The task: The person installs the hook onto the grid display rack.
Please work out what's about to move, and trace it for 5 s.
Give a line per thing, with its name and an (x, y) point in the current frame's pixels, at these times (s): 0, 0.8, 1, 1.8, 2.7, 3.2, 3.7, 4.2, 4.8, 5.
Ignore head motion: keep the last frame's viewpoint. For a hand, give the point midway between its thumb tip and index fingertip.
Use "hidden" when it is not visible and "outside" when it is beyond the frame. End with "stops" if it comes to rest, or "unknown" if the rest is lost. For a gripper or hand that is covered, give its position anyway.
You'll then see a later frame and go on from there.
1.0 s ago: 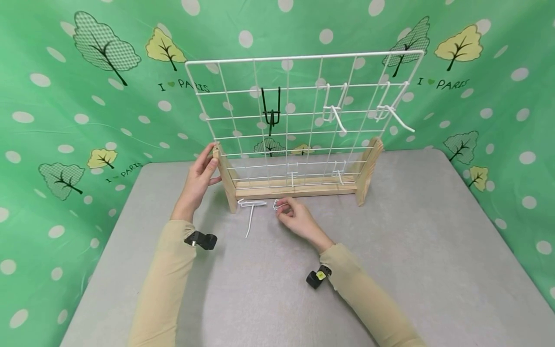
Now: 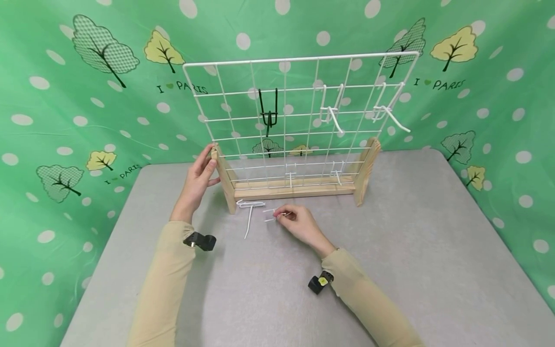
small white wire hook: (271, 216) (272, 213) (273, 217) (273, 210) (270, 198) (268, 191) (267, 186) (264, 181) (260, 176) (258, 175)
right hand: (272, 218) (276, 212) (276, 213) (277, 208) (272, 197) (270, 190) (270, 184) (267, 180) (261, 175) (259, 174)

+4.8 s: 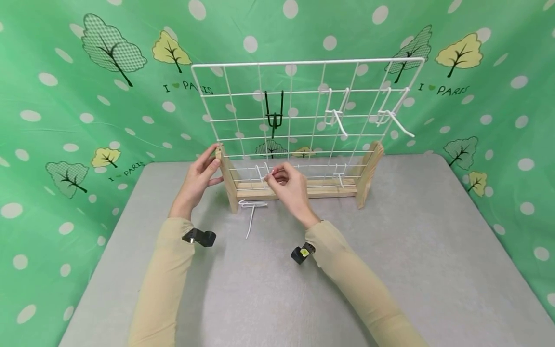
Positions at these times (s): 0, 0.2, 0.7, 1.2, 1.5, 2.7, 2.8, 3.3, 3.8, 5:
right hand: (265, 176) (263, 175) (260, 173) (258, 170) (255, 175) (259, 202) (259, 204) (258, 204) stops

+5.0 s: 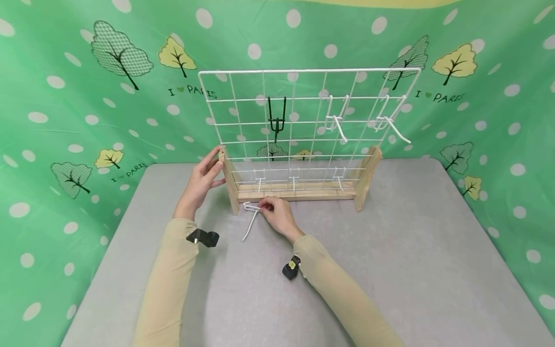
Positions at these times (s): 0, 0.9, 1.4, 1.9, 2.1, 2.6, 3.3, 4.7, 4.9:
large white wire hook: (254, 213) (252, 217) (252, 216) (252, 215) (251, 213) (250, 208) (249, 196) (244, 167) (242, 165)
right hand: (256, 209) (254, 214) (255, 213) (255, 211) (254, 210) (254, 204) (253, 192) (249, 166) (248, 163)

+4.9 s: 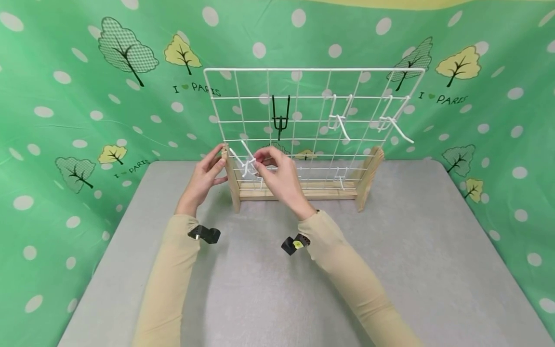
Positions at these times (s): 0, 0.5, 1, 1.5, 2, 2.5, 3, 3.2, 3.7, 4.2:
large white wire hook: (245, 163) (243, 156) (239, 141) (231, 132) (229, 117) (230, 113) (225, 119) stops
right hand: (251, 161) (248, 153) (242, 138) (233, 129) (232, 116) (233, 113) (230, 121) (230, 125) (231, 141) unknown

